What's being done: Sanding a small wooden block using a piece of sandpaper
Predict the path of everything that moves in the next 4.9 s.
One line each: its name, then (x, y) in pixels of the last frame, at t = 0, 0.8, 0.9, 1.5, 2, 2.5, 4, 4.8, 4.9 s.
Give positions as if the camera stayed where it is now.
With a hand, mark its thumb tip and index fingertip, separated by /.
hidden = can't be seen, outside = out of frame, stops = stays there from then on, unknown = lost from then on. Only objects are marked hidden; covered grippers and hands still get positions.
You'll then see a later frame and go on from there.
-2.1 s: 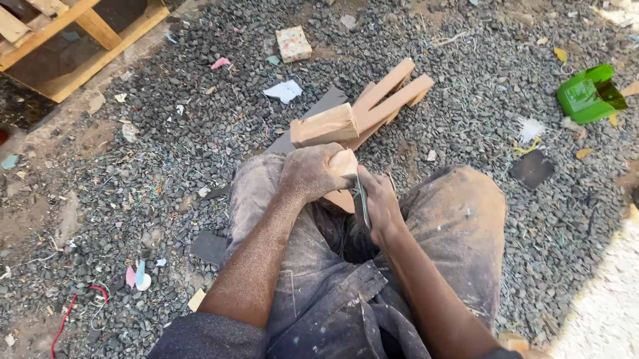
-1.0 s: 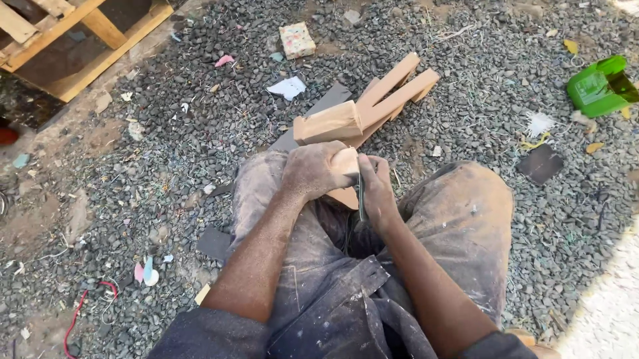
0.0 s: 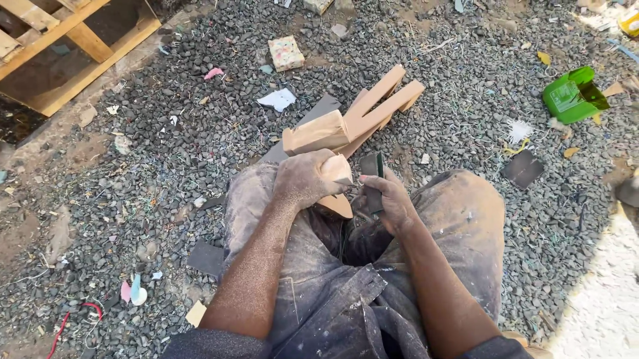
folded dark sandpaper with green backing: (372, 179) (357, 178) (356, 176) (355, 170) (353, 178) (353, 180) (357, 195) (354, 193) (351, 192)
left hand: (344, 189)/(334, 164) (345, 191)/(336, 152) (343, 192)/(335, 150) (343, 196)/(336, 151) (340, 195)/(334, 154) (341, 194)/(333, 160) (343, 192)/(339, 172) (331, 166)/(342, 162) (332, 166)/(343, 164)
right hand: (363, 180)/(365, 173) (357, 178)/(339, 160) (358, 179)/(340, 160) (357, 178)/(339, 159) (357, 183)/(340, 162) (356, 185)/(339, 167) (365, 171)/(349, 179) (326, 215)/(372, 163) (323, 214)/(366, 161)

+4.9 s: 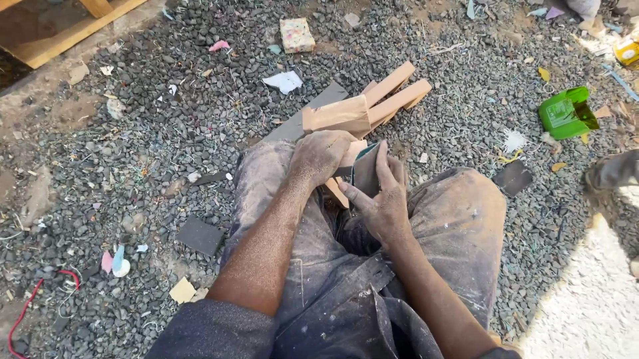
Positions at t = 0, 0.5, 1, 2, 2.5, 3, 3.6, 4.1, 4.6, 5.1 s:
pale two-pronged wooden block: (351, 155) (350, 155) (351, 159) (348, 158) (353, 158) (356, 160) (358, 160) (384, 161) (397, 167) (403, 176)
folded dark sandpaper with green backing: (365, 172) (369, 152) (370, 163) (367, 158) (372, 165) (383, 193) (377, 153) (418, 171) (451, 166) (436, 184)
left hand: (349, 144)/(357, 144) (348, 133)/(338, 154) (336, 126)/(333, 148) (337, 128)/(336, 146) (337, 127)/(336, 146) (337, 127)/(335, 145) (346, 130)/(343, 145) (375, 151)/(376, 154) (388, 160)/(391, 157) (393, 153)/(405, 161)
right hand: (336, 189)/(383, 143) (349, 150)/(366, 136) (355, 163)/(371, 151) (346, 157)/(366, 146) (351, 167)/(371, 151) (366, 192)/(388, 168) (365, 152)/(385, 137) (394, 174)/(425, 151) (432, 175)/(444, 160) (430, 173)/(450, 164)

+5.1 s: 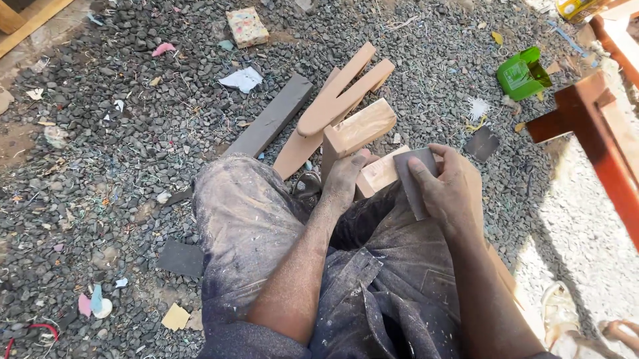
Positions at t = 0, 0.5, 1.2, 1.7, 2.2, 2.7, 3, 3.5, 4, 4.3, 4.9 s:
pale two-pronged wooden block: (381, 173) (372, 172) (363, 168) (364, 165) (361, 164) (361, 168) (359, 173) (353, 169) (328, 150) (329, 156) (336, 154)
folded dark sandpaper with green backing: (414, 177) (402, 175) (393, 172) (381, 183) (387, 173) (392, 173) (394, 178) (386, 177) (360, 143) stops
left hand: (369, 152)/(381, 157) (343, 157)/(366, 158) (335, 160)/(357, 157) (334, 161)/(353, 158) (333, 160)/(351, 158) (334, 162)/(350, 158) (338, 166)/(353, 164) (325, 161)/(340, 163) (298, 147)/(310, 147) (301, 148)/(315, 146) (315, 146)/(326, 149)
right hand: (408, 168)/(425, 155) (373, 171)/(416, 155) (365, 177)/(391, 162) (361, 184)/(389, 169) (360, 177)/(387, 165) (378, 162)/(404, 156) (380, 168)/(407, 159) (371, 167)/(395, 159) (343, 137)/(364, 124) (343, 140)/(362, 127) (344, 139)/(367, 126)

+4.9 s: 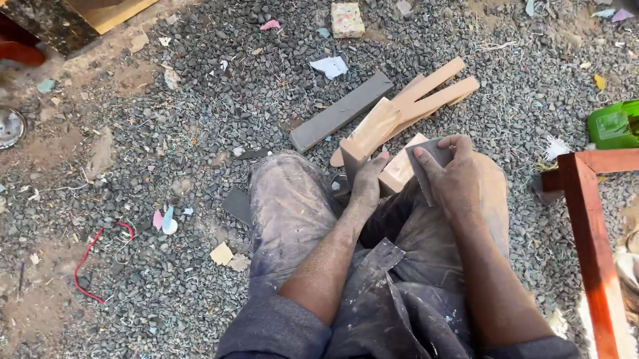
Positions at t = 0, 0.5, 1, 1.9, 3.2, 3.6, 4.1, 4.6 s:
pale two-pronged wooden block: (401, 165) (395, 159) (400, 162) (394, 149) (405, 154) stops
folded dark sandpaper with green backing: (428, 165) (424, 156) (431, 155) (452, 128) (442, 143) (449, 143) (451, 154) (445, 157)
left hand: (384, 152)/(393, 157) (380, 154)/(390, 156) (418, 198)/(393, 149) (392, 184)/(382, 148) (405, 186)/(399, 145) (408, 187)/(402, 145) (408, 182)/(398, 145) (409, 176)/(396, 141)
right hand: (415, 154)/(441, 148) (412, 148)/(437, 142) (415, 146)/(440, 141) (449, 132)/(446, 119) (435, 151)/(442, 129) (457, 142)/(459, 128) (460, 137)/(457, 136) (420, 148)/(448, 136)

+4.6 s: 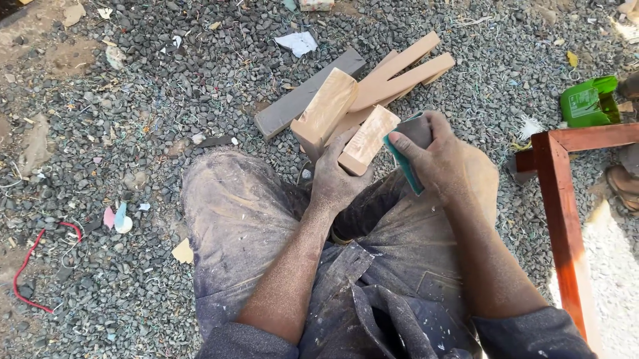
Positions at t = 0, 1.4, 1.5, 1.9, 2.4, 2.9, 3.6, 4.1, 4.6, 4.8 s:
folded dark sandpaper with green backing: (410, 146) (404, 147) (395, 153) (390, 153) (396, 146) (392, 146) (404, 130) (412, 130) (412, 127) (392, 146)
left hand: (373, 168)/(358, 130) (375, 174)/(371, 129) (377, 175)/(370, 130) (378, 170)/(370, 129) (375, 175)/(365, 132) (374, 173)/(363, 128) (374, 174)/(366, 130) (373, 172)/(365, 129) stops
right hand: (383, 137)/(413, 123) (369, 141)/(420, 112) (364, 148)/(417, 112) (355, 148)/(402, 113) (362, 143)/(413, 108) (369, 137)/(415, 102) (380, 116)/(432, 87) (386, 122)/(433, 95) (389, 122)/(442, 86) (370, 144)/(410, 100)

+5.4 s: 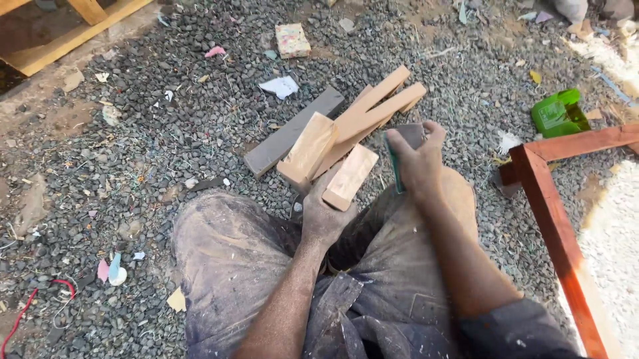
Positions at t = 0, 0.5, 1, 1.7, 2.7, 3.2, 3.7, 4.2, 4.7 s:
pale two-pronged wooden block: (349, 177) (350, 179) (366, 186) (382, 192) (386, 192) (385, 195) (372, 207) (385, 192) (387, 192)
folded dark sandpaper with green backing: (405, 145) (391, 175) (376, 148) (407, 167) (401, 165) (394, 172) (397, 183) (404, 161) (410, 165)
left hand: (358, 206)/(343, 166) (364, 200)/(350, 163) (371, 204)/(364, 170) (385, 206)/(379, 175) (386, 204)/(379, 175) (387, 204)/(377, 176) (396, 208)/(383, 170) (385, 205)/(375, 178) (366, 190)/(373, 189)
right hand: (392, 135)/(423, 122) (379, 152)/(371, 152) (385, 153)/(381, 147) (425, 183)/(389, 157) (422, 171)/(388, 160) (430, 179)/(382, 166) (395, 201)/(367, 181) (426, 173)/(399, 149) (428, 183)/(408, 149)

